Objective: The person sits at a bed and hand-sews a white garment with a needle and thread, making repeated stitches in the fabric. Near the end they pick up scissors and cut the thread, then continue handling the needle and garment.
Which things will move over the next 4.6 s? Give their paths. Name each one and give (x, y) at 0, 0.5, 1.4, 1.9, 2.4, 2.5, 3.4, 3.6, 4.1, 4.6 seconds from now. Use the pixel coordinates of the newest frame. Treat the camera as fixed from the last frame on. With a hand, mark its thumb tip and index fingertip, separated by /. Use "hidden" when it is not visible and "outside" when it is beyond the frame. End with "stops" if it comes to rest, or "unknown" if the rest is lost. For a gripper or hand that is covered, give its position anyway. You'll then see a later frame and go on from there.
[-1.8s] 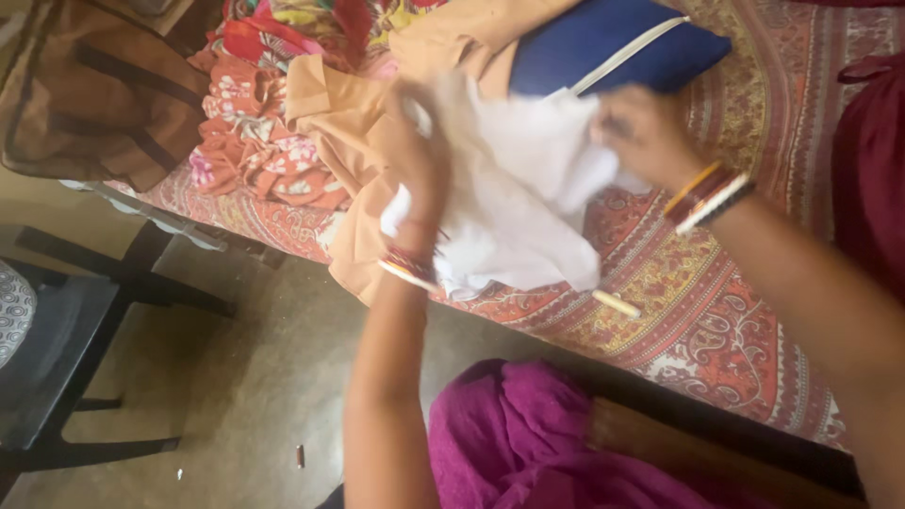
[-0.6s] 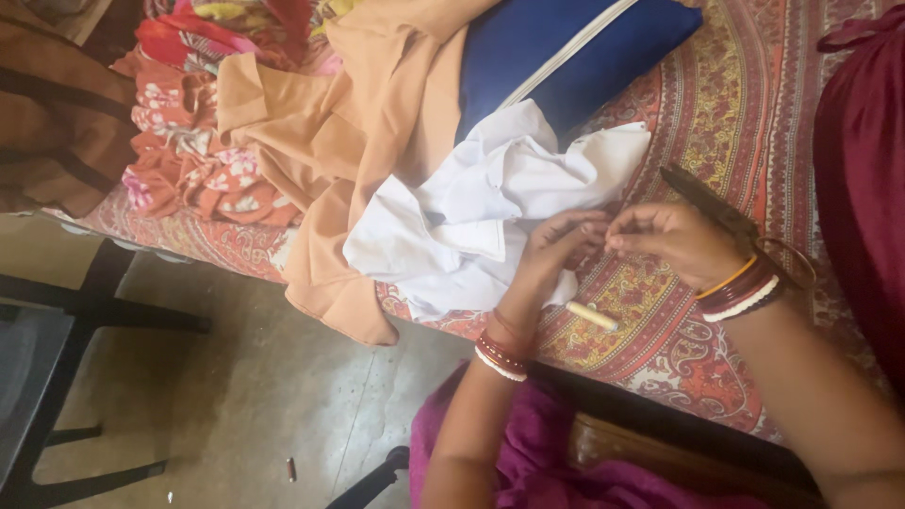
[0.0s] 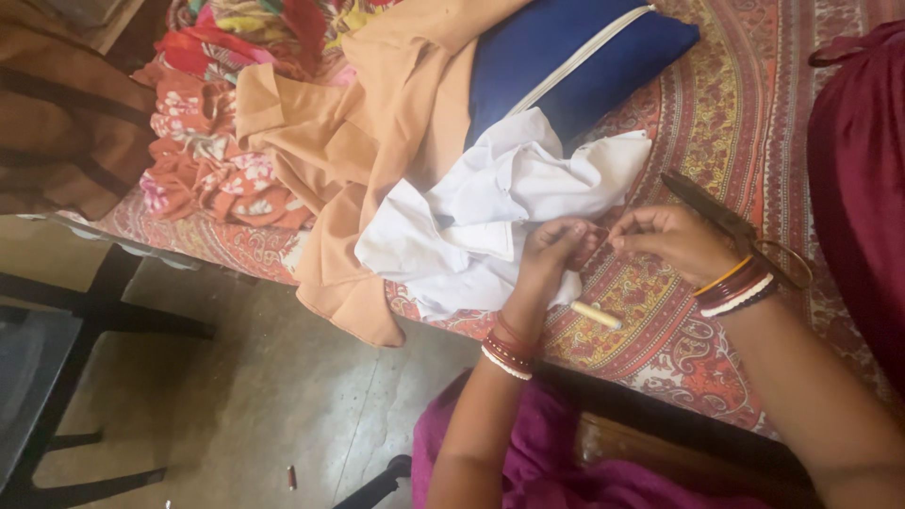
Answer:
white garment: (492, 213) (492, 213) (480, 197) (484, 212) stops
cream thread spool: (595, 314) (595, 314) (591, 301) (625, 245) (608, 231) (607, 230) (609, 235) (609, 258) hidden hidden
left hand: (582, 222)/(593, 224) (566, 209)/(576, 215) (526, 182)/(520, 157) (596, 219)/(601, 202) (591, 229)/(603, 214) (587, 224)/(600, 214) (593, 229)/(602, 211) (609, 226)/(616, 203) (631, 213)/(635, 209) (625, 222)/(626, 215)
right hand: (618, 243)/(611, 240) (641, 209)/(635, 205) (592, 314)/(589, 298) (616, 249)/(615, 241) (626, 229)/(625, 217) (628, 227)/(628, 215) (626, 224)/(628, 219) (633, 220)/(635, 213) (640, 213)/(647, 207) (649, 212)/(650, 206)

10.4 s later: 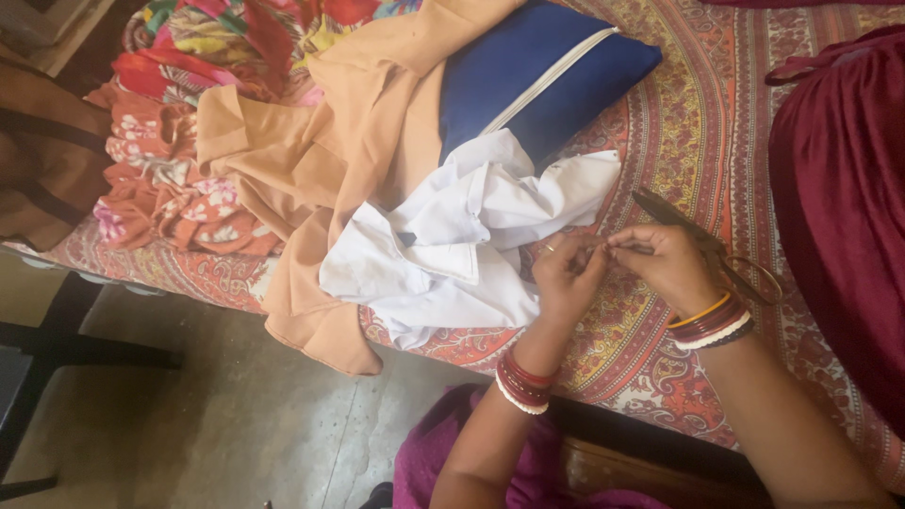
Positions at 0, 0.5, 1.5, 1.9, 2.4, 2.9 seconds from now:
left hand: (603, 247)/(600, 239) (605, 248)/(600, 241) (602, 246)/(598, 242) (596, 247)/(596, 243) (583, 239)/(587, 235) (588, 237)/(591, 234)
right hand: (615, 253)/(607, 241) (615, 253)/(609, 242) (615, 245)/(612, 235) (639, 231)/(637, 223) (637, 234)/(634, 223) (623, 233)/(620, 215)

